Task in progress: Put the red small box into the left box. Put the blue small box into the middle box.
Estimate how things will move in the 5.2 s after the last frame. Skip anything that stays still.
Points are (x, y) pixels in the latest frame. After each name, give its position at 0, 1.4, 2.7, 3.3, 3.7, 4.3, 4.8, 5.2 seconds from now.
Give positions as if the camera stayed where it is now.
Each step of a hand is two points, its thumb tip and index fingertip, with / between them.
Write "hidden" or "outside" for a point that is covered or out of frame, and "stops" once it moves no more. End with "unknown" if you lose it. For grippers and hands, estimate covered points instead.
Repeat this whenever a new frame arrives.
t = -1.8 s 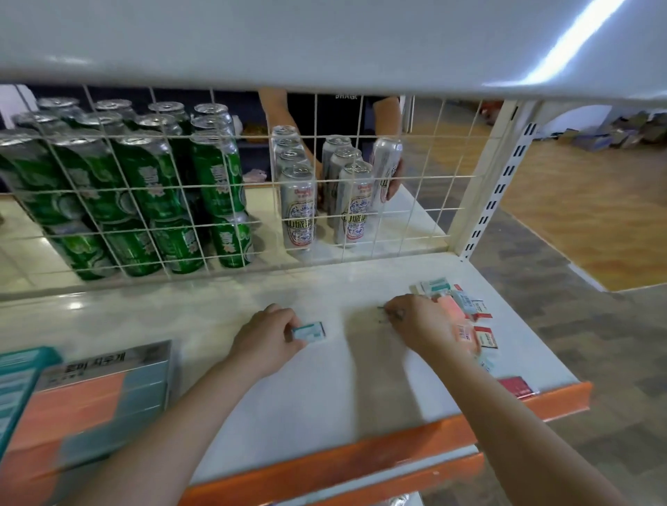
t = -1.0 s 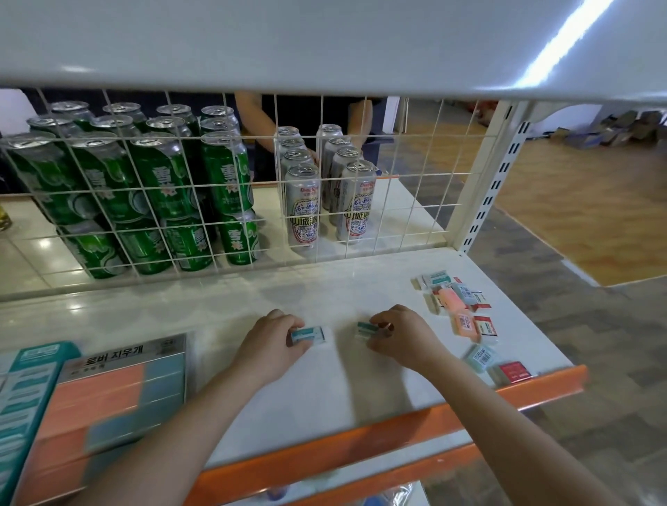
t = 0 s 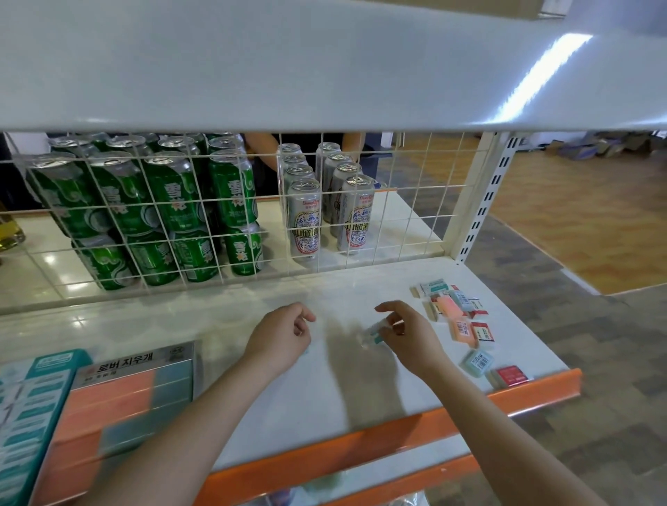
teal and white eraser: hidden (296, 350) (222, 387) outside outside outside outside outside
teal and white eraser: (375, 334) (361, 341) (283, 373) (67, 429) (5, 460) (1, 462) outside (4, 459)
left hand: (302, 330)/(314, 320) (273, 349)/(284, 340) (192, 391)/(209, 381) outside outside outside outside outside
right hand: (386, 329)/(374, 313) (384, 337)/(369, 324) (308, 361)/(292, 354) (98, 406)/(83, 402) (38, 430)/(31, 427) (1, 457)/(13, 432) outside/(3, 439) outside/(6, 431)

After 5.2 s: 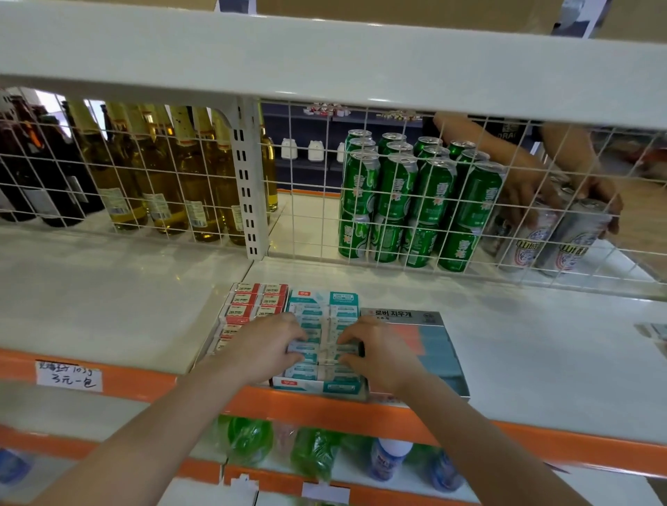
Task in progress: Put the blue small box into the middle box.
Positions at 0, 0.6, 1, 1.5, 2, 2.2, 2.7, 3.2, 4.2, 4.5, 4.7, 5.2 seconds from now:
red and white eraser: outside outside outside outside outside outside outside outside (611, 366) (604, 369) (600, 371) (590, 354)
left hand: (311, 347)/(317, 325) (469, 341)/(458, 340) (575, 373)/(561, 373) outside/(661, 375) outside outside outside outside (608, 365)/(617, 355) (608, 376)/(604, 360) (594, 371)/(594, 367) (576, 350)/(586, 344)
right hand: (341, 349)/(337, 334) (535, 351)/(521, 339) outside/(648, 388) outside outside outside outside outside outside outside outside/(666, 389) outside

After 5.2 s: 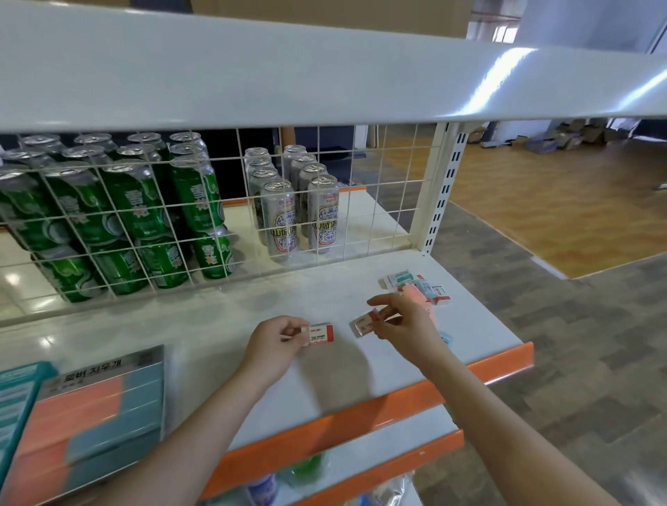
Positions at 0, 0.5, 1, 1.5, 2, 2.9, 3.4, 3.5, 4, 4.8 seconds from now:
red and white eraser: (365, 324) (347, 344) (313, 344) (200, 366) outside outside outside outside hidden hidden
red and white eraser: (318, 334) (304, 354) (274, 358) (147, 379) outside outside outside outside hidden hidden
left hand: (305, 334)/(310, 326) (289, 353)/(294, 347) (259, 359)/(264, 353) (125, 376)/(132, 362) outside outside outside outside outside (229, 376)/(233, 375)
right hand: (371, 319)/(367, 307) (354, 348)/(350, 334) (322, 349)/(317, 337) (212, 367)/(205, 357) (2, 426)/(0, 409) outside outside outside outside (301, 357)/(294, 345)

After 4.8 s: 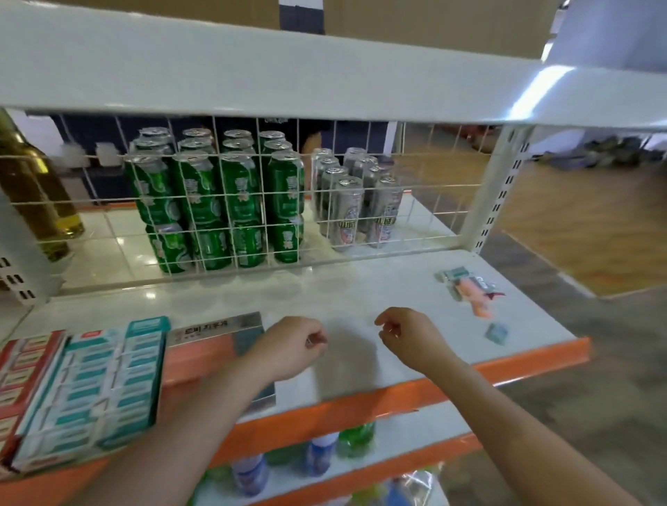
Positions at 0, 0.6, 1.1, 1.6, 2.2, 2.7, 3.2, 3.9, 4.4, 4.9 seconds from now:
pink eraser: (482, 307) (482, 307) (485, 303) (507, 307) (506, 308) (450, 317) (444, 322) (436, 328) (425, 321) (405, 325)
pink eraser: (470, 289) (470, 289) (470, 289) (472, 288) (462, 284) (416, 291) (392, 316) (385, 328) (390, 322) (375, 327)
left hand: (325, 340)/(325, 341) (419, 315)/(415, 303) (435, 303)/(431, 289) (475, 292)/(457, 278) (462, 288)/(455, 276) (409, 292)/(417, 283) (384, 321)/(391, 314) (373, 332)/(381, 326) (375, 324)/(384, 317) (355, 329)/(366, 319)
right hand: (384, 331)/(374, 321) (484, 317)/(486, 306) (479, 297)/(485, 302) (508, 302)/(509, 300) (507, 308)/(502, 298) (460, 309)/(450, 308) (451, 319)/(436, 306) (447, 327)/(437, 318) (440, 322)/(430, 314) (421, 323)/(407, 316)

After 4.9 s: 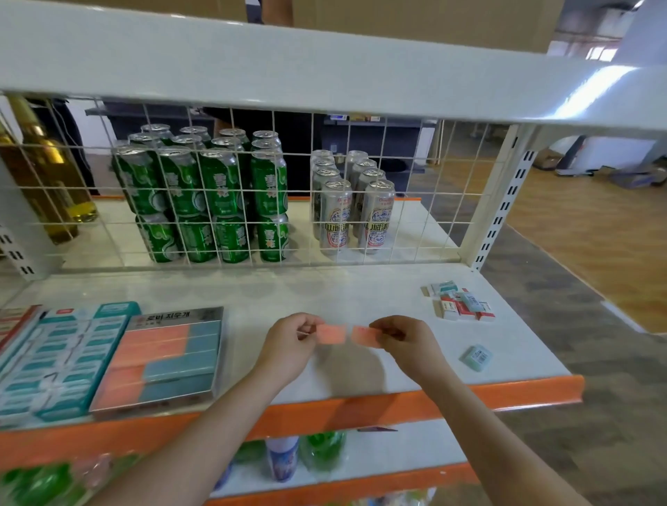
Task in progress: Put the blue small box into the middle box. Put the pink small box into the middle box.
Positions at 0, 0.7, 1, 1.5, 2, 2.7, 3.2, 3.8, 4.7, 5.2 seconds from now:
pink eraser: (366, 336) (258, 328) (200, 342) (171, 354) (167, 357) (125, 390) hidden hidden hidden hidden
pink eraser: (330, 334) (211, 330) (147, 348) (121, 368) (122, 374) (123, 371) hidden hidden hidden hidden
left hand: (312, 334)/(324, 325) (203, 327)/(210, 317) (136, 344)/(150, 332) (114, 360)/(123, 343) (120, 359)/(128, 352) (98, 359)/(117, 340) (125, 397)/(152, 370) (154, 367)/(173, 351) (379, 325)/(379, 319) (428, 309)/(424, 301)
right hand: (381, 335)/(369, 326) (274, 325)/(263, 318) (216, 333)/(205, 329) (187, 344)/(175, 338) (183, 347)/(170, 343) (138, 377)/(137, 371) (174, 361)/(175, 350) (226, 348)/(223, 334) (463, 334)/(456, 320) (475, 299)/(479, 293)

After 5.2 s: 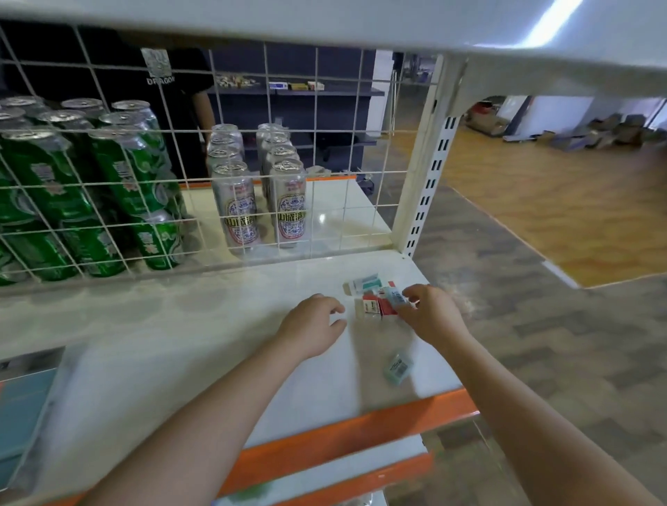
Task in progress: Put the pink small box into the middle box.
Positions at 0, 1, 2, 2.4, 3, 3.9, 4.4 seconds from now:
pale blue eraser: (398, 367) (402, 363) (378, 355) (313, 349) (311, 359) (296, 344) (317, 348)
pale blue eraser: (395, 297) (430, 320) (426, 339) (379, 351) (374, 362) (368, 358) (369, 357)
left hand: (344, 315)/(342, 304) (401, 362)/(391, 360) (381, 351)/(375, 352) (315, 343)/(311, 341) (304, 362)/(300, 340) (290, 351)/(301, 334) (313, 350)/(320, 337)
right hand: (397, 298)/(405, 288) (428, 316)/(434, 318) (431, 335)/(432, 329) (386, 348)/(384, 339) (393, 363)/(392, 340) (362, 359)/(357, 336) (363, 359)/(359, 333)

